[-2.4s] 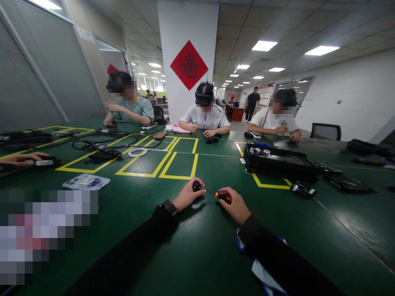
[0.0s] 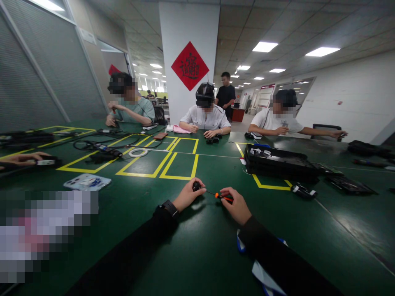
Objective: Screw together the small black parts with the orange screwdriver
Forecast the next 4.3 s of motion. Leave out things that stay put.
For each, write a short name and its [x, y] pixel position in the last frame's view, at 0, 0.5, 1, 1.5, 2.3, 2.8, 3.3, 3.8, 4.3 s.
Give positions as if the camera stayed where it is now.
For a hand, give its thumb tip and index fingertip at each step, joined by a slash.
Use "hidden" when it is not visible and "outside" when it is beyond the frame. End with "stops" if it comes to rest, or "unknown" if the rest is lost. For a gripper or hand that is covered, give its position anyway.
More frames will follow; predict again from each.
right hand: [225, 200]/[221, 193] [225, 199]/[221, 193] [224, 200]/[221, 193] [224, 201]/[220, 194] [224, 200]/[220, 193] [223, 201]/[219, 196] [224, 197]/[225, 195] [219, 206]/[218, 202] [219, 205]/[217, 201]

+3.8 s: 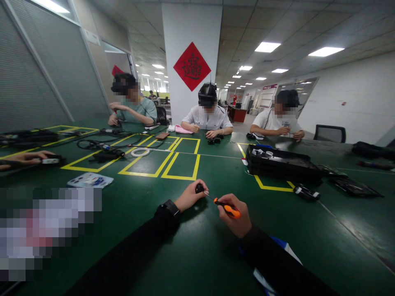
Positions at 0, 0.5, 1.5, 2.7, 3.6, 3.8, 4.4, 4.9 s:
right hand: [220, 207]/[220, 203] [221, 205]/[219, 201] [224, 202]/[223, 197] stops

